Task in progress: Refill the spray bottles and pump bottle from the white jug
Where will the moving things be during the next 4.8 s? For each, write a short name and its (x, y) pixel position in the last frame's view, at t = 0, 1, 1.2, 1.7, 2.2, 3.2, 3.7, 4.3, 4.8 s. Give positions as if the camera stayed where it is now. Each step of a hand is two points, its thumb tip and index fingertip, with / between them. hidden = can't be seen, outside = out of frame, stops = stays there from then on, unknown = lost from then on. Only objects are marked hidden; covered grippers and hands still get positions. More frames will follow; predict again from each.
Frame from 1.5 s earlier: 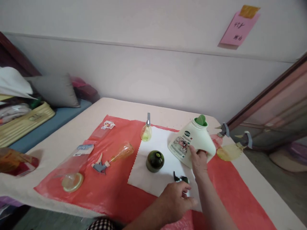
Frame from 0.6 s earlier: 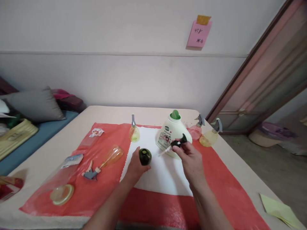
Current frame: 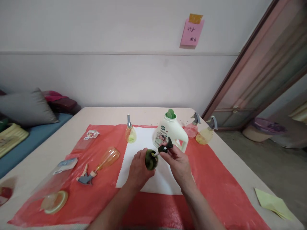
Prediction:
dark green pump bottle: (151, 160) (156, 163) (157, 164) (157, 164) (156, 164) (154, 165) (156, 166) (157, 166) (160, 167)
black pump head: (165, 147) (158, 151) (159, 151) (159, 150) (161, 148) (162, 149) (165, 151) (166, 150) (168, 152)
left hand: (149, 167)/(147, 149) (155, 171)/(151, 151) (156, 171)/(152, 150) (158, 173)/(152, 151) (157, 174)/(152, 151) (162, 170)/(154, 152) (163, 172)/(155, 152) stops
right hand: (162, 151)/(163, 144) (156, 154)/(156, 148) (154, 156)/(157, 148) (157, 156)/(157, 145) (157, 157)/(155, 151) (158, 161)/(162, 149) (158, 163)/(163, 156) (161, 162)/(163, 154) (160, 160)/(164, 155)

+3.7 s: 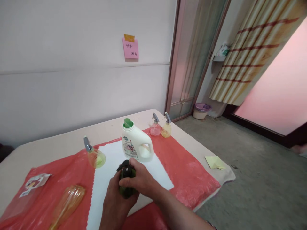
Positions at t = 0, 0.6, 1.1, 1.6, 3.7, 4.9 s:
dark green pump bottle: (127, 183) (128, 183) (130, 183) (151, 170) (156, 140) (156, 140)
black pump head: (125, 167) (126, 164) (130, 165) (150, 147) (161, 131) (161, 131)
yellow translucent spray bottle: (70, 202) (70, 202) (70, 202) (70, 202) hidden (120, 182)
left hand: (134, 187)/(123, 169) (135, 186)/(122, 168) (136, 187)/(124, 167) (137, 183)/(125, 168) (94, 194)/(100, 190) (109, 181)/(104, 173)
right hand: (120, 183)/(126, 172) (123, 181)/(125, 170) (124, 178)/(128, 169) (142, 159)/(145, 156) unknown

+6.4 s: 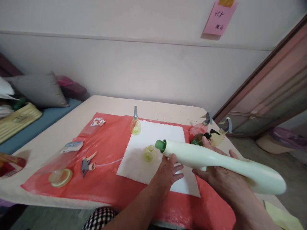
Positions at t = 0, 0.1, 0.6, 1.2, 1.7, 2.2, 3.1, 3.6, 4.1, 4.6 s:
white detergent jug: (223, 165) (223, 165) (222, 165) (221, 165) (220, 165) (218, 164) stops
left hand: (174, 152)/(174, 152) (172, 151)/(174, 151) (168, 150)/(175, 152) (165, 149)/(176, 152) stops
right hand: (196, 163)/(196, 147) (198, 163)/(195, 146) (195, 161)/(194, 141) (195, 160)/(191, 141) stops

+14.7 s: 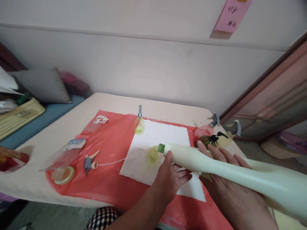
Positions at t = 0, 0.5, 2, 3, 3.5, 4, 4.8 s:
white detergent jug: (241, 175) (241, 175) (241, 175) (238, 171) (204, 142) (186, 137) (184, 138)
left hand: (170, 150)/(182, 153) (169, 150)/(182, 153) (169, 150)/(182, 152) (173, 152)/(184, 156) (184, 158)/(183, 152) (157, 147)/(155, 147) (104, 162)/(101, 157)
right hand: (208, 168)/(197, 145) (208, 168)/(197, 146) (210, 170)/(196, 146) (208, 168)/(203, 147) (194, 147)/(206, 137) (181, 137)/(189, 134) (177, 148)/(189, 145)

